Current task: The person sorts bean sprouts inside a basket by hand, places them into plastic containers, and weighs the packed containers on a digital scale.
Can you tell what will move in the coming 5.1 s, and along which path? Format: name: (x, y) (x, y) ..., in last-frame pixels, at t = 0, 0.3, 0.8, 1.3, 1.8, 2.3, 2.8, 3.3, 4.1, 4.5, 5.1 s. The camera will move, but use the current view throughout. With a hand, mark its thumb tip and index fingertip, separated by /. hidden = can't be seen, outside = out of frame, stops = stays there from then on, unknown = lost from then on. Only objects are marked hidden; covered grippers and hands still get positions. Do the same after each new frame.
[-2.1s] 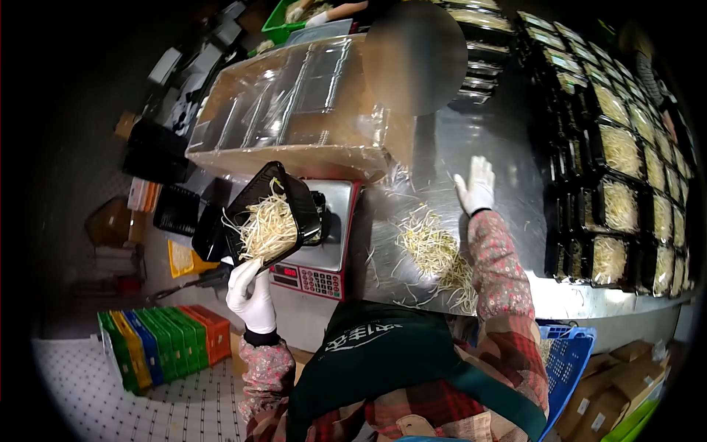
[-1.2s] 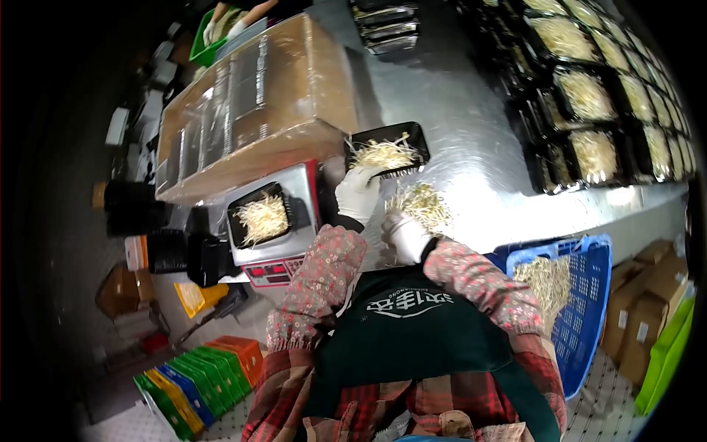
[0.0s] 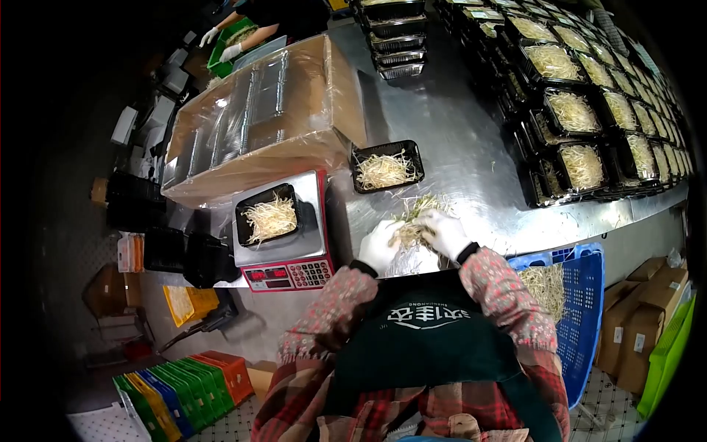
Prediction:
left hand: (400, 244)/(401, 223) (418, 232)/(417, 203) (384, 242)/(378, 223) (386, 259)/(378, 227) (391, 243)/(395, 233) (390, 253)/(387, 228) (404, 242)/(405, 234) (378, 249)/(375, 240) (368, 218)/(349, 196) (415, 217)/(408, 196) (404, 210)/(402, 193)
right hand: (423, 239)/(416, 221) (425, 230)/(424, 202) (460, 233)/(462, 214) (440, 235)/(441, 209) (444, 230)/(444, 225) (450, 242)/(453, 215) (450, 235)/(453, 232) (433, 232)/(432, 224) (442, 178)/(443, 162) (418, 214)/(413, 201) (455, 212)/(459, 193)

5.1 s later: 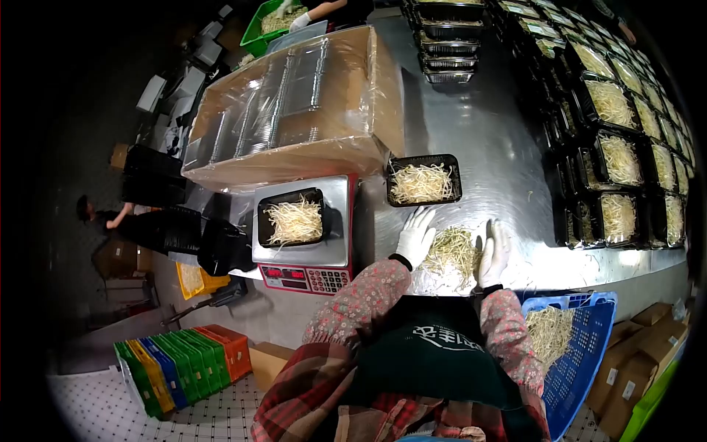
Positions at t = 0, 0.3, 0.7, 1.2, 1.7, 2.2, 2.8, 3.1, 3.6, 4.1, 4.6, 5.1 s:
small pile of loose bean sprouts: (452, 253) (451, 256) (448, 257) (453, 259) (477, 294) (457, 414) hidden hidden hidden hidden hidden hidden
large bunch of bean sprouts: (549, 331) (549, 331) (549, 331) (549, 331) (549, 331) (549, 331) (549, 331) (549, 331) (538, 360) (546, 344) (538, 334) (547, 339)
left hand: (435, 230)/(435, 212) (451, 256)/(447, 220) (444, 283)/(441, 228) (450, 284)/(453, 234) (471, 307)/(489, 296) (432, 423)/(459, 428) (469, 435)/(481, 431) (524, 379)/(547, 367) (520, 341)/(537, 344) (537, 330)/(555, 326) (523, 325)/(530, 314) (547, 331)/(546, 319)
right hand: (486, 241)/(493, 223) (464, 241)/(460, 229) (459, 256)/(463, 234) (469, 272)/(485, 257) (488, 308)/(480, 287) (462, 413)/(470, 399) outside outside (511, 376)/(526, 372) (545, 355)/(545, 356) (531, 358)/(547, 353) (551, 356)/(558, 350)

